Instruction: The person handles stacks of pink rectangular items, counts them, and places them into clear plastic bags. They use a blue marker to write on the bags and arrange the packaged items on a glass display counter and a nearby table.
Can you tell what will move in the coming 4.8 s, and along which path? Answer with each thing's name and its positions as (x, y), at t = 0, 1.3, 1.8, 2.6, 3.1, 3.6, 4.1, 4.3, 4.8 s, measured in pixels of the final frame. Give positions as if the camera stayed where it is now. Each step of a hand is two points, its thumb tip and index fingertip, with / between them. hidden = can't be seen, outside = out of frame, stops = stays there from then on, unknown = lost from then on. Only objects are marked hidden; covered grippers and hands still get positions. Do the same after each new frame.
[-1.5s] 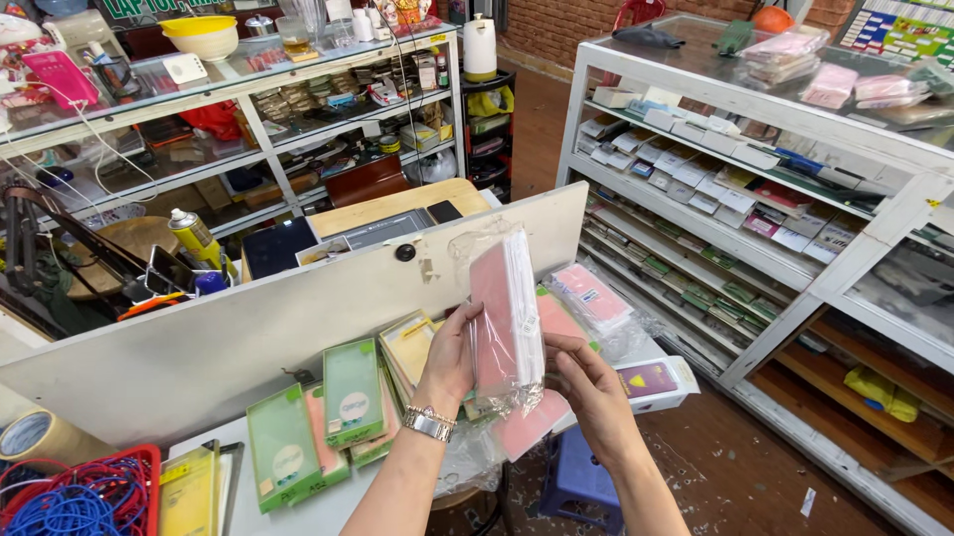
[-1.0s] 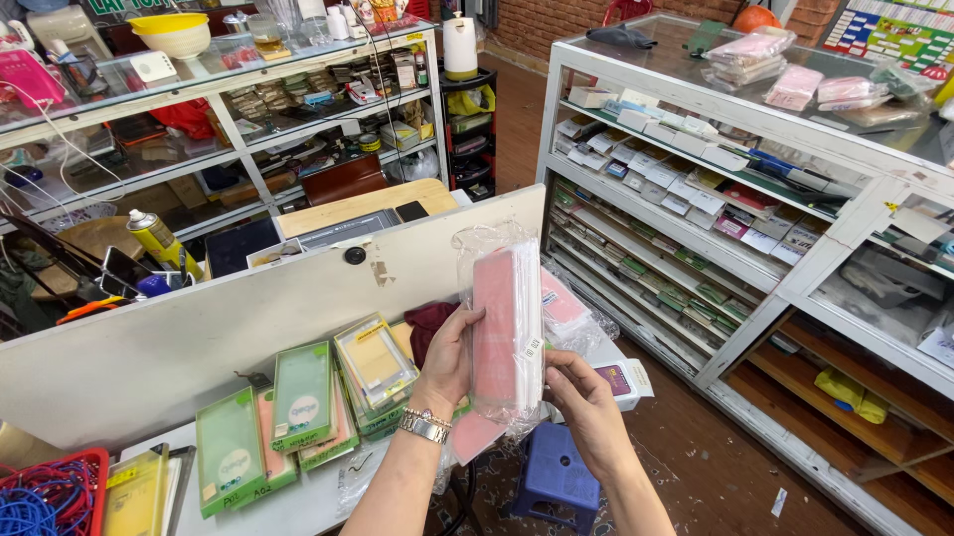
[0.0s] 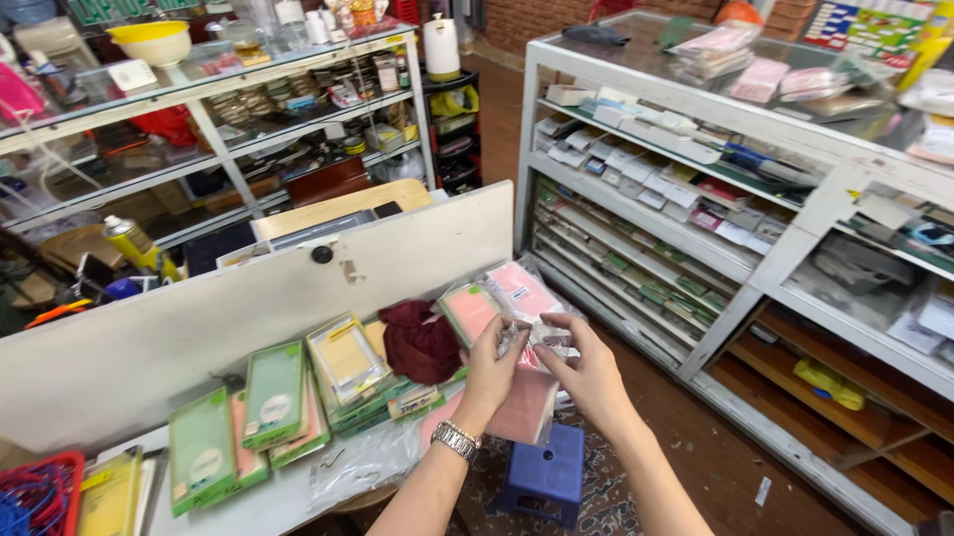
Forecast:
bagged stack of pink cases: (525, 387) (672, 353) (738, 316) (847, 278) (882, 250) (881, 237) (915, 237) (922, 241) (933, 245)
left hand: (527, 333)/(522, 329) (684, 280)/(683, 303) (736, 258)/(740, 271) (871, 244)/(869, 231) (898, 219)/(889, 225) (887, 204)/(886, 211) (918, 198)/(919, 208) (924, 202)/(927, 211) outside/(951, 234)
right hand: (543, 355)/(548, 321) (689, 350)/(709, 298) (760, 310)/(808, 255) (875, 273)/(880, 267) (933, 206)/(936, 205) outside outside outside outside

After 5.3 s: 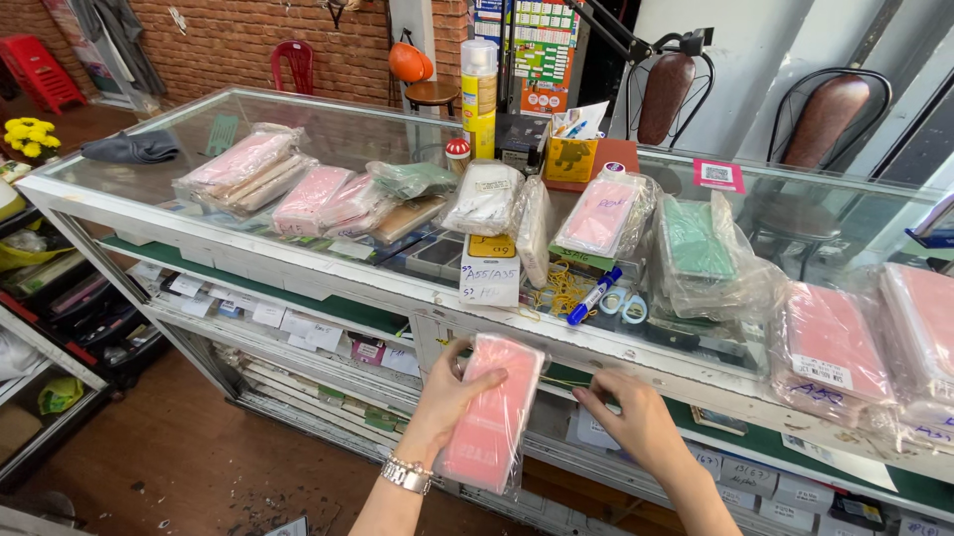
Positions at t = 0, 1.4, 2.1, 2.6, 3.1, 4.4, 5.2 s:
bagged stack of pink cases: (490, 414) (473, 374) (474, 360) (501, 380) (549, 391) (408, 369) (426, 394)
blue marker: (593, 296) (593, 296) (593, 296) (607, 280) (586, 295) (560, 323) (501, 345)
yellow rubber band: (507, 347) hidden (441, 318) (486, 321) (554, 322) hidden (434, 327)
left hand: (504, 376)/(483, 344) (442, 345)/(472, 339) (457, 344)/(449, 331) (487, 359)/(498, 352) (545, 366)/(558, 360) (389, 346)/(430, 343) (405, 361)/(451, 371)
right hand: (575, 394)/(596, 398) (588, 314)/(583, 295) (576, 336)/(575, 315) (610, 286)/(616, 272) (590, 310)/(574, 302) (546, 322)/(533, 319) (486, 346)/(477, 347)

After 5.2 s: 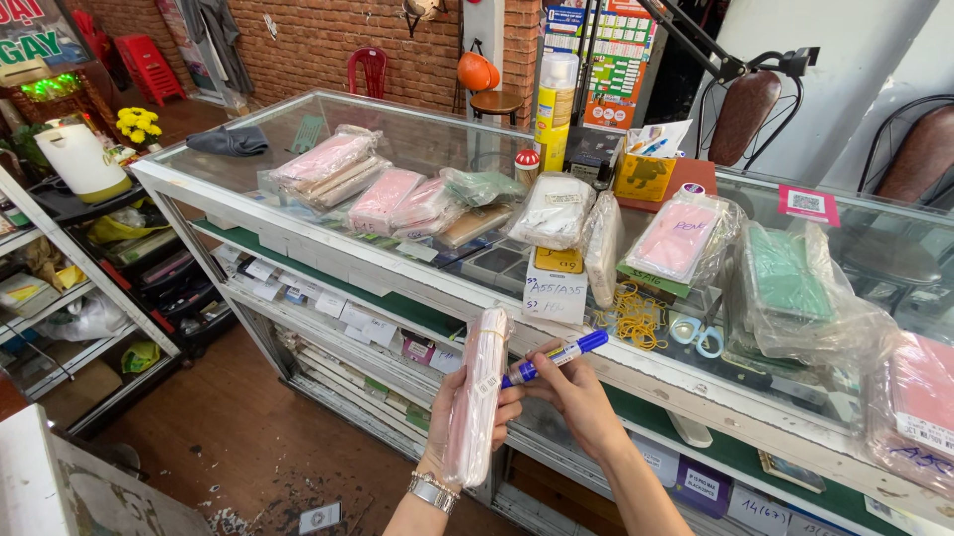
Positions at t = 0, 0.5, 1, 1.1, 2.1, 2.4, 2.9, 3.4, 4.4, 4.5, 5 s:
bagged stack of pink cases: (479, 399) (512, 405) (550, 380) (554, 379) (553, 360) (553, 355) (546, 342) (491, 367) (415, 364) (417, 366) (426, 374)
blue marker: (556, 357) (587, 353) (696, 313) (702, 319) (698, 307) (699, 304) (610, 362) (587, 372) (547, 388) (557, 406) (506, 426)
yellow rubber band: (490, 333) (528, 335) (567, 318) (571, 316) (568, 295) (566, 291) (551, 278) (488, 308) hidden hidden hidden
left hand: (460, 364)/(505, 379) (499, 366)/(550, 362) (542, 345)/(584, 342) (543, 346)/(583, 341) (540, 327)/(581, 326) (540, 322)/(582, 322) (531, 313)/(572, 327) (473, 338)/(500, 340) (387, 355)/(410, 343) (389, 359)/(411, 347) (399, 362)/(423, 354)
right hand: (542, 357)/(531, 358) (566, 355)/(562, 357) (675, 317)/(688, 314) (680, 324)/(689, 321) (685, 272)/(678, 302) (686, 284)/(679, 309) (596, 337)/(586, 348) (531, 349)/(506, 357) (527, 367)/(505, 362) (530, 367)/(514, 360) (507, 389)/(494, 382)

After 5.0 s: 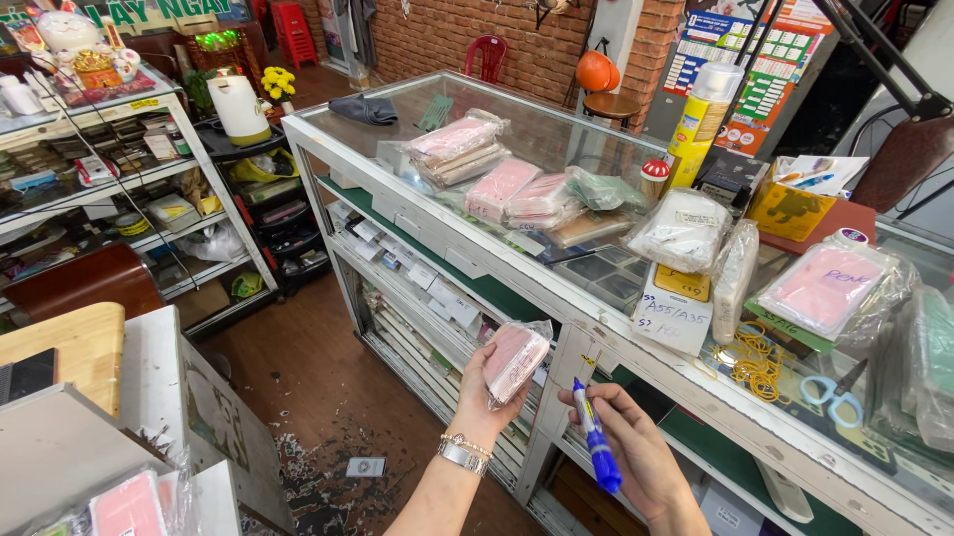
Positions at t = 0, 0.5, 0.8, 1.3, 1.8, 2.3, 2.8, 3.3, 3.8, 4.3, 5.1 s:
bagged stack of pink cases: (514, 362) (524, 367) (524, 364) (529, 363) (535, 361) (537, 361) (538, 360) (533, 358) (638, 358) outside outside
blue marker: (595, 435) (648, 397) (612, 404) (588, 416) (598, 416) (608, 409) (621, 406) (619, 402) (877, 440) outside outside
left hand: (492, 344)/(514, 341) (497, 347)/(519, 347) (502, 344)/(520, 345) (505, 344)/(530, 343) (513, 343)/(536, 343) (516, 341)/(536, 341) (518, 340)/(538, 340) (515, 339)/(533, 338) (638, 339)/(642, 336) outside outside
right hand: (604, 399)/(587, 387) (618, 390)/(611, 370) (560, 401)/(566, 385) (539, 402)/(552, 387) (550, 398)/(563, 385) (558, 391)/(568, 380) (565, 383)/(576, 375) (570, 380)/(577, 371) (736, 380)/(748, 363) outside outside

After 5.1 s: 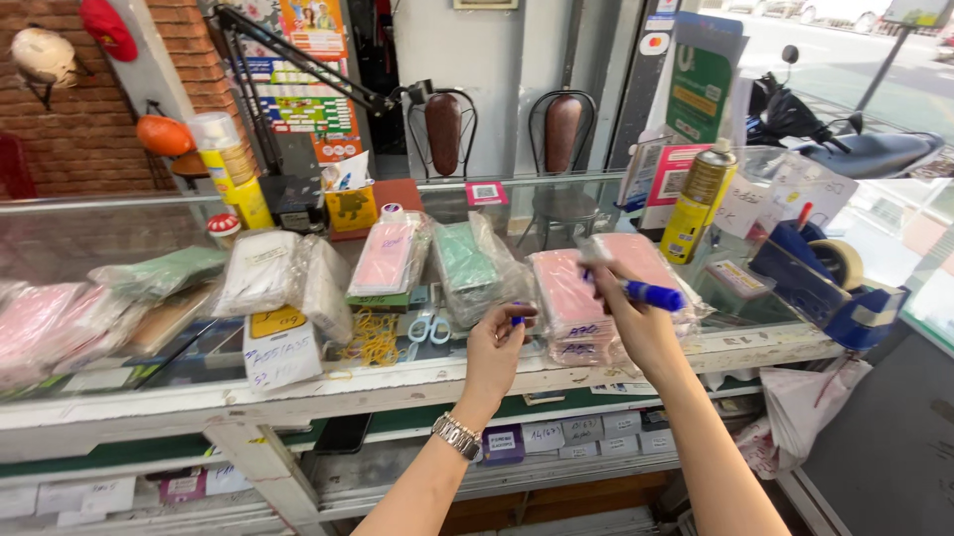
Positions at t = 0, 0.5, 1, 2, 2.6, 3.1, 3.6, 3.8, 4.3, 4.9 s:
blue marker: (635, 289) (538, 344) (490, 373) (441, 307) (478, 327) (469, 336) stops
bag of pink cases with white label: (89, 325) (89, 325) (89, 325) (89, 325) (89, 325) (89, 325) (89, 325) (89, 325) (89, 325) (100, 341)
left hand: (525, 323)/(533, 311) (430, 362)/(428, 345) (399, 369)/(400, 370) (249, 368)/(247, 372) (242, 380)/(238, 384) (163, 388)/(171, 391) (180, 362)/(190, 364) (150, 355)/(158, 355) (18, 334)/(29, 340) (69, 356)/(76, 338)
right hand: (598, 273)/(588, 268) (479, 348)/(485, 352) (435, 373)/(438, 372) (427, 324)/(424, 308) (415, 338)/(427, 307) (373, 329)/(378, 303) (275, 309)/(281, 296) (195, 314)/(201, 303) (99, 322)/(107, 305) (118, 377)/(129, 362)

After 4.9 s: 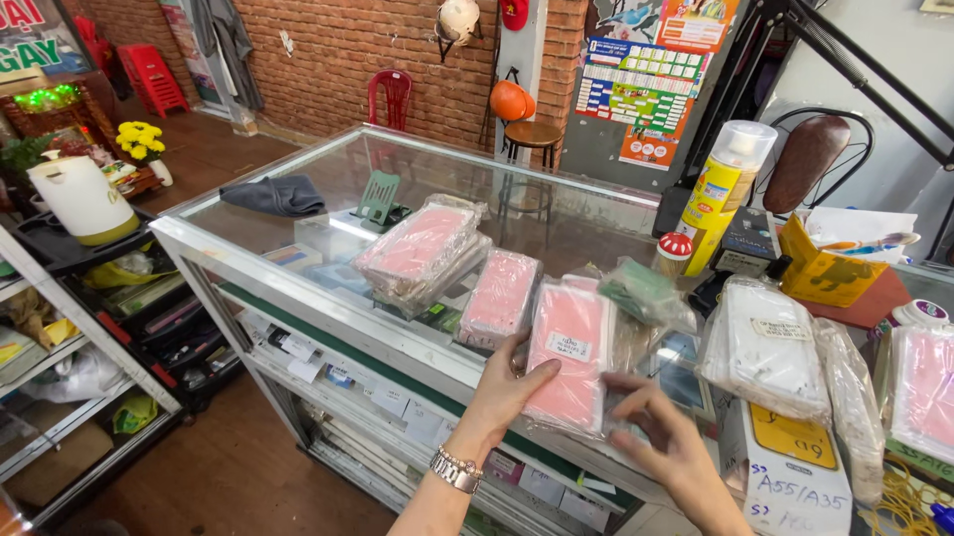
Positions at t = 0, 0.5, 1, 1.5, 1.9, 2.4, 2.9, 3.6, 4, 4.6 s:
bag of pink cases with white label: (569, 354) (594, 416) (626, 504) outside outside outside outside outside outside outside
left hand: (554, 367)/(534, 333) (594, 458)/(559, 401) outside/(598, 487) outside/(540, 532) outside outside outside outside outside outside
right hand: (611, 425)/(620, 409) (631, 453)/(619, 405) outside/(667, 468) outside/(668, 532) outside outside outside outside outside outside

